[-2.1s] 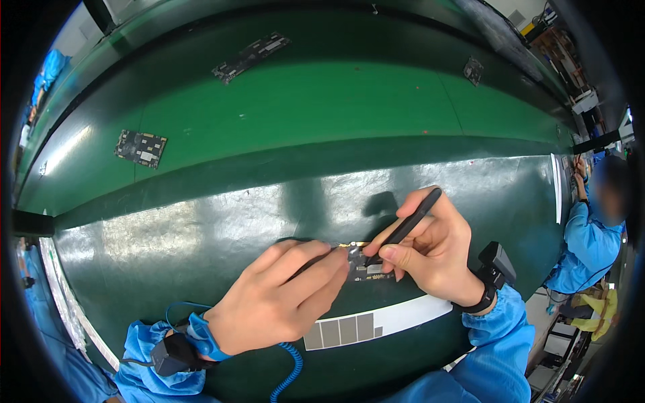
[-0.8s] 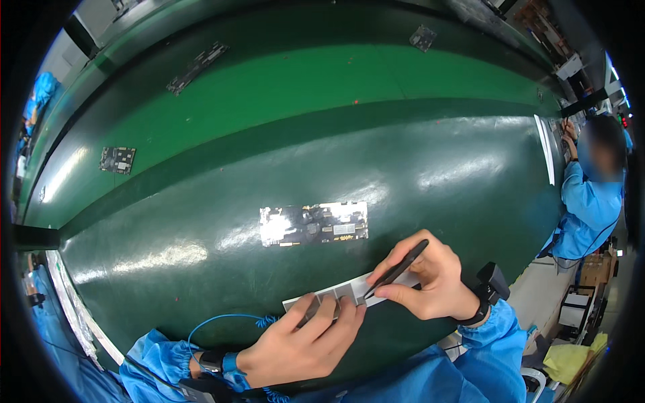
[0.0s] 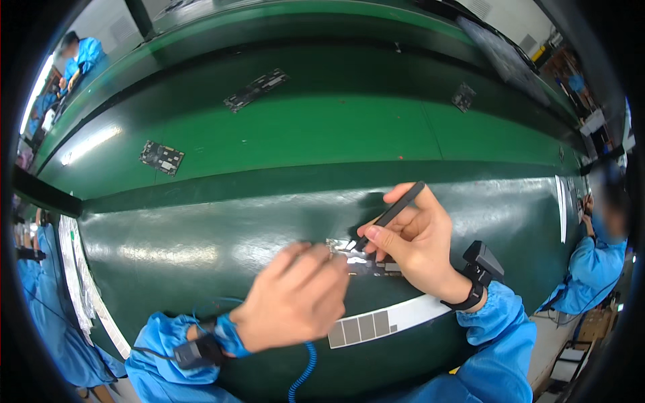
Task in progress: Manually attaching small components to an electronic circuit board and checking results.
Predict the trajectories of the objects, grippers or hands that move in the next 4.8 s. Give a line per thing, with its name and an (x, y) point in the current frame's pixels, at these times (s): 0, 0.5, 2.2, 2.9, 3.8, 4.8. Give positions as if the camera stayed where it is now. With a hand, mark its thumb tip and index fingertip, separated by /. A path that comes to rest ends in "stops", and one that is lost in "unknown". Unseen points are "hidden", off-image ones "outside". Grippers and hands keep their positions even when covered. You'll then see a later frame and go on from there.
black tweezers: (389, 216) (393, 213) (407, 215) (412, 217) (451, 223) (464, 246)
black circuit board: (353, 259) (355, 253) (374, 243) (376, 240) (330, 74) (212, 106)
black circuit board: (464, 97) (464, 97) (464, 97) (464, 97) (464, 97) (420, 148)
left hand: (329, 301)/(347, 275) (312, 281)/(337, 254) (336, 280)/(359, 251) (351, 285)/(363, 254) (298, 78)/(294, 56) (397, 165)/(394, 126)
right hand: (369, 230)/(387, 199) (373, 228)/(392, 200) (387, 232)/(401, 203) (393, 232)/(407, 208) (439, 224)/(451, 213) (446, 256)/(460, 240)

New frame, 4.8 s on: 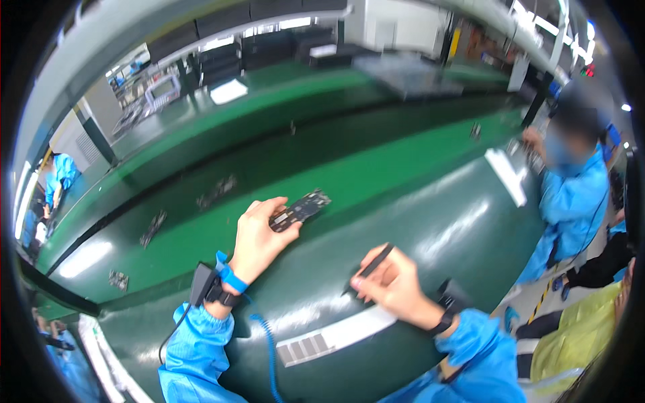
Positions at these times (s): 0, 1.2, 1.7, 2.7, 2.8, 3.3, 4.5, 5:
black tweezers: (370, 267) (300, 330) (312, 332) (274, 296) (274, 296) (274, 296) (343, 318) (338, 327)
white strip of gray adhesive pads: (338, 335) (298, 350) (305, 353) (312, 344) stops
black circuit board: (300, 210) (245, 331) (245, 331) (259, 329) (259, 329) (258, 330) (288, 302) (288, 302)
left hand: (295, 227)/(283, 200) (281, 386)/(289, 364) (290, 388)/(299, 365) (248, 337)/(242, 324) (249, 340)/(244, 326) (252, 345)/(246, 327) (306, 374)/(309, 351) (301, 377)/(303, 354)
right hand: (355, 281)/(363, 264) (291, 345)/(289, 324) (306, 347)/(305, 331) (265, 312)/(269, 285) (266, 312)/(270, 286) (267, 310)/(271, 284) (332, 333)/(336, 313) (329, 342)/(331, 324)

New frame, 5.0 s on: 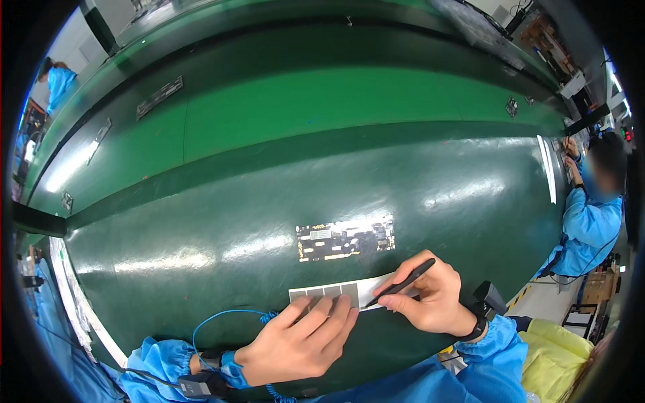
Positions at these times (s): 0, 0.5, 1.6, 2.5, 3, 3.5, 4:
black tweezers: (402, 282) (364, 212) (395, 213) (415, 261) (421, 237) (373, 212) (374, 218)
black circuit board: (346, 239) (324, 250) (340, 243) (359, 238) stops
left hand: (336, 339)/(348, 311) (300, 297)/(313, 270) (317, 294)/(341, 258) (352, 334)/(369, 298) (353, 330)/(371, 295) (304, 297)/(321, 269) (308, 295)/(325, 264)
right hand: (384, 299)/(396, 277) (345, 236)/(357, 199) (378, 226)/(397, 199) (395, 278)/(410, 254) (405, 248)/(422, 224) (352, 234)/(364, 202) (352, 238)/(366, 210)

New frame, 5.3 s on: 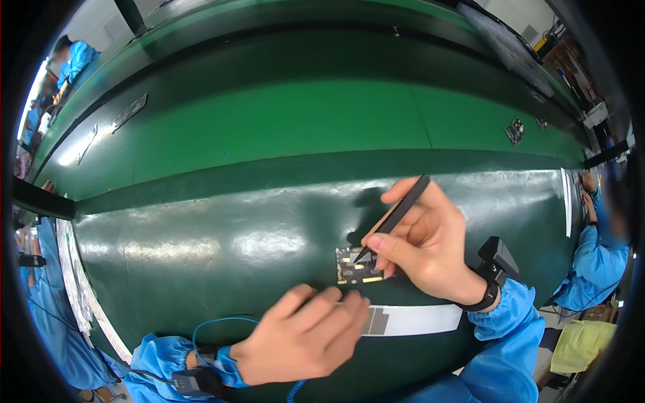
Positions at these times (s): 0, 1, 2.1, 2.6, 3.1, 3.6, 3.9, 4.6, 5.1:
black tweezers: (395, 217) (376, 226) (428, 275) (424, 283) (444, 280) (405, 297) (408, 237) (389, 230) (437, 262)
black circuit board: (375, 265) (337, 275) (283, 72) stops
black circuit board: (515, 131) (515, 131) (515, 131) (462, 176) (336, 262) (336, 262) (336, 262) (332, 272) (339, 265)
left hand: (343, 333)/(362, 305) (318, 301)/(343, 274) (481, 135)/(477, 104) (415, 196)/(430, 160) (342, 343)/(355, 319) (336, 363)/(354, 327) (337, 360)/(353, 327) (323, 319)/(338, 290) (325, 316)/(348, 279)
right hand: (376, 239)/(389, 200) (359, 245)/(372, 220) (416, 295)/(422, 274) (410, 306)/(419, 286) (416, 300)/(431, 275) (383, 311)/(396, 290) (382, 258)/(395, 213) (373, 254)/(387, 191) (404, 284)/(438, 234)

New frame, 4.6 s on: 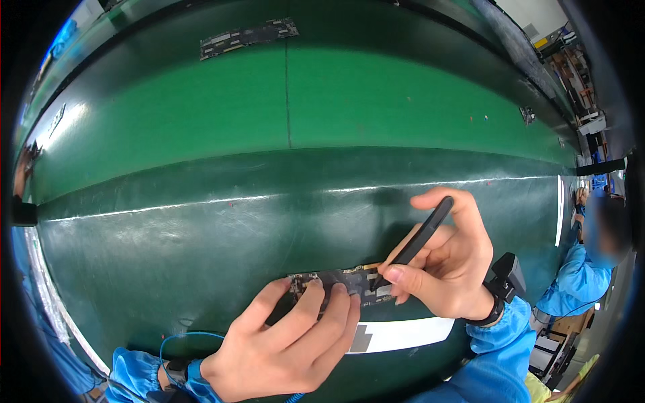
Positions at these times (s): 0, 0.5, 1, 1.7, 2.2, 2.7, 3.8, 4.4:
black tweezers: (415, 242) (463, 280) (430, 309) (373, 258) (367, 274) (451, 303) (407, 230) (423, 233)
white strip of gray adhesive pads: (383, 335) (383, 335) (373, 325) (382, 336) (382, 336) (406, 335) (413, 336) (413, 336)
black circuit board: (343, 287) (351, 278) (357, 291) (357, 291) (357, 291) (357, 291) (363, 294) (366, 295)
left hand: (331, 337)/(350, 306) (331, 330)/(360, 293) (334, 365)/(363, 339) (295, 348)/(304, 321) (299, 342)/(314, 319) (353, 358)/(379, 336) (319, 325)/(333, 302) (328, 326)/(352, 292)
right hand: (393, 268)/(416, 194) (426, 302)/(467, 250) (404, 324)/(423, 297) (347, 292)/(354, 232) (341, 298)/(349, 264) (425, 321)/(443, 293) (382, 265)/(390, 196) (393, 268)/(407, 207)

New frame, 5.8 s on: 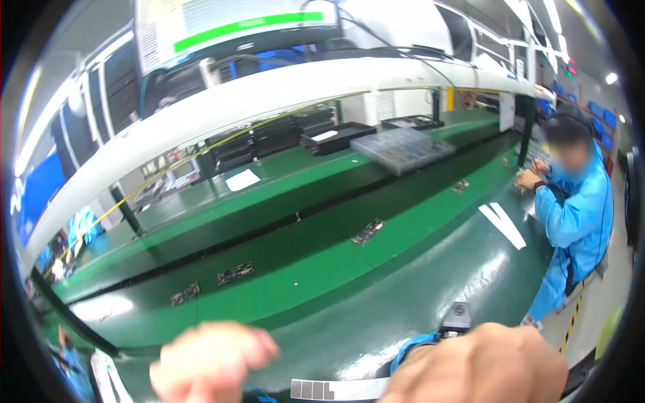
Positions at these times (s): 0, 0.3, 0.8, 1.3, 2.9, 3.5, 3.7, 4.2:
black tweezers: hidden (358, 395) (357, 382) (383, 362) hidden hidden hidden hidden
white strip of gray adhesive pads: (340, 390) (340, 390) (340, 390) (340, 390) (340, 390) (382, 351) (381, 354) (377, 363)
black circuit board: (368, 232) (368, 232) (368, 232) (368, 232) (368, 232) (339, 251) (331, 274) (304, 334)
left hand: (240, 324)/(260, 303) outside/(251, 397) outside unknown
right hand: (366, 374)/(393, 391) outside outside outside (376, 360)/(373, 352) (374, 357)/(372, 349) (373, 358)/(372, 349) (372, 367)/(370, 358)

